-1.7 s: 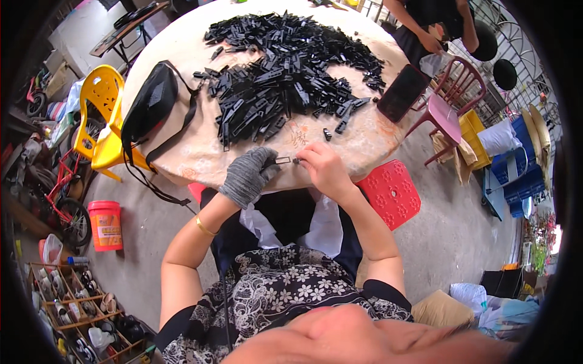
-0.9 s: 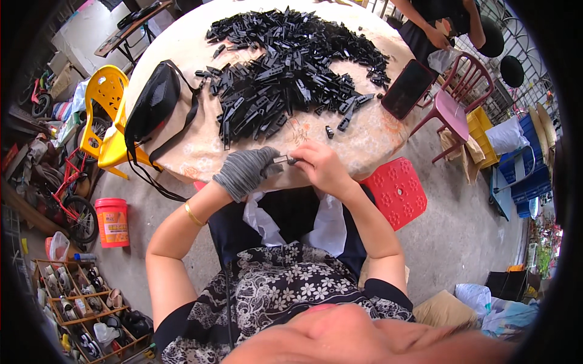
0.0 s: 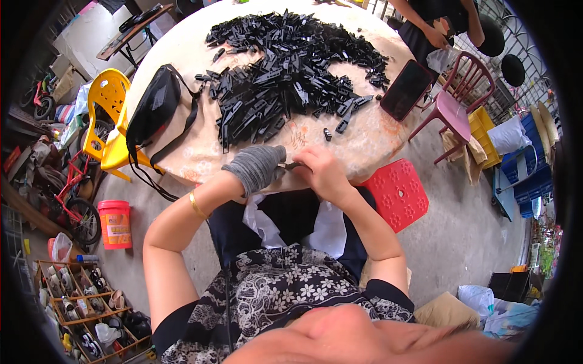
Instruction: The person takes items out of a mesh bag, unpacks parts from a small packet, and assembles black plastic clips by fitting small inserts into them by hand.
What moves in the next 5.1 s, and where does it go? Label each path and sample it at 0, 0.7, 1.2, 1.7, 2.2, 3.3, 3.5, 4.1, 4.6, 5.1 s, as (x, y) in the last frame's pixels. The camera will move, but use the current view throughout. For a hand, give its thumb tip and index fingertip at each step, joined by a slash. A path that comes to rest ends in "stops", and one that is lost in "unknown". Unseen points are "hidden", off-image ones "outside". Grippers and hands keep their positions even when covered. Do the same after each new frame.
black plastic clip: hidden hidden hidden hidden (293, 141) (283, 166) (284, 167) (288, 171) (291, 175) (298, 185)
small black insert: (327, 135) (327, 135) (327, 135) (326, 132) (303, 150) (292, 166) (293, 166) hidden hidden hidden
left hand: (282, 171)/(278, 159) (290, 167)/(288, 162) (298, 215)/(304, 179) (279, 123)/(276, 124) (286, 134)/(287, 119) (275, 173)/(277, 160) (278, 172)/(275, 163) (291, 173)/(284, 164) (302, 186)/(303, 155) (300, 200)/(306, 162)
right hand: (300, 171)/(297, 160) (299, 170)/(301, 163) (300, 205)/(300, 193) (324, 138)/(328, 133) (309, 155)/(306, 149) (299, 168)/(298, 161) (299, 169)/(298, 163) (294, 172)/(296, 164) (302, 180)/(298, 172) (306, 188)/(304, 184)

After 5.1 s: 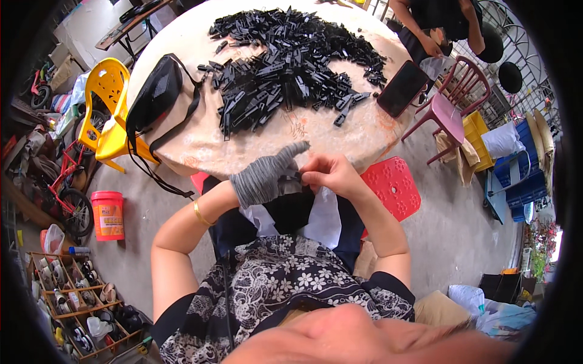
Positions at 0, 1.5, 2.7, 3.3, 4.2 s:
left hand: (298, 190)/(305, 153) (272, 160)/(278, 143) (291, 159)/(288, 155) (294, 195)/(306, 156) (263, 125)/(262, 111)
right hand: (304, 178)/(303, 175) (300, 152)/(299, 145) (296, 158)/(297, 152) (293, 183)/(292, 180) (326, 115)/(327, 114)

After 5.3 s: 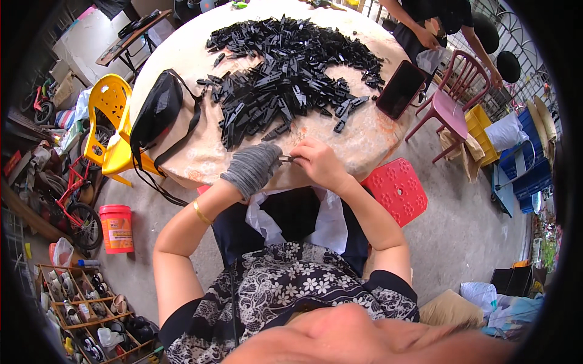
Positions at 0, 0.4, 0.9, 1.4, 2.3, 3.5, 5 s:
black plastic clip: hidden hidden hidden hidden (271, 132) (283, 162) (291, 168)
small black insert: hidden hidden hidden hidden (301, 140) (294, 159) hidden
left hand: (275, 163)/(276, 156) (288, 165)/(281, 156) (290, 162)/(288, 160) (302, 193)/(307, 159) (273, 138)/(276, 124) (275, 170)/(275, 159) (295, 178)/(296, 160)
right hand: (297, 161)/(295, 155) (298, 163)/(295, 157) (303, 164)/(306, 159) (296, 184)/(298, 183) (307, 134)/(299, 127) (300, 161)/(298, 155) (298, 170)/(296, 164)

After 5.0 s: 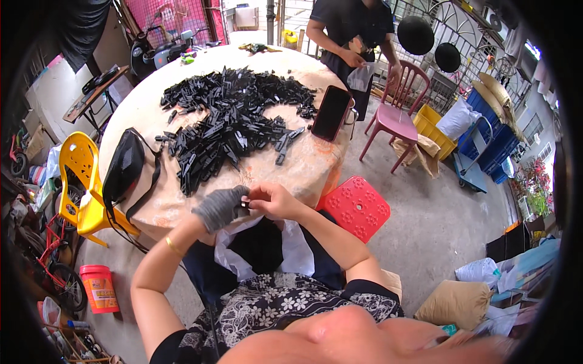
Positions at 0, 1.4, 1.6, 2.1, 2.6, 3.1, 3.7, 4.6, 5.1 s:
left hand: (249, 211)/(247, 196) (227, 197)/(231, 179) (226, 196)/(238, 180) (227, 194)/(244, 172) (209, 172)/(207, 164) (229, 154)/(221, 148) (224, 200)/(225, 190) (232, 205)/(229, 199) (244, 201)/(240, 199)
right hand: (250, 204)/(248, 199) (242, 230)/(243, 214) (245, 222)/(245, 213) (250, 208)/(248, 205) (263, 162)/(259, 156) (262, 157)/(260, 148) (253, 183)/(252, 178) (251, 201)/(248, 196) (252, 204)/(253, 197)

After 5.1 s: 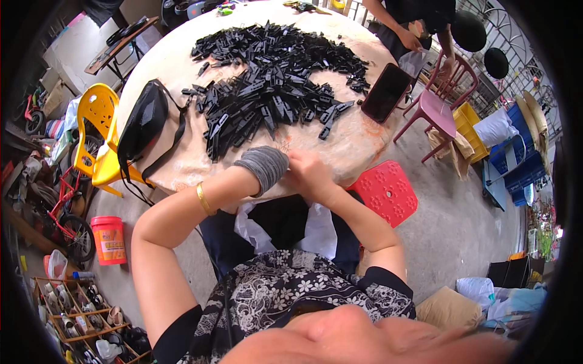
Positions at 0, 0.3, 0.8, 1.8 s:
left hand: (276, 172)/(272, 170) (281, 169)/(276, 165) (293, 214)/(302, 184) (257, 127)/(254, 121)
right hand: (284, 178)/(287, 170) (286, 176)/(288, 169) (285, 203)/(280, 197) (298, 132)/(297, 122)

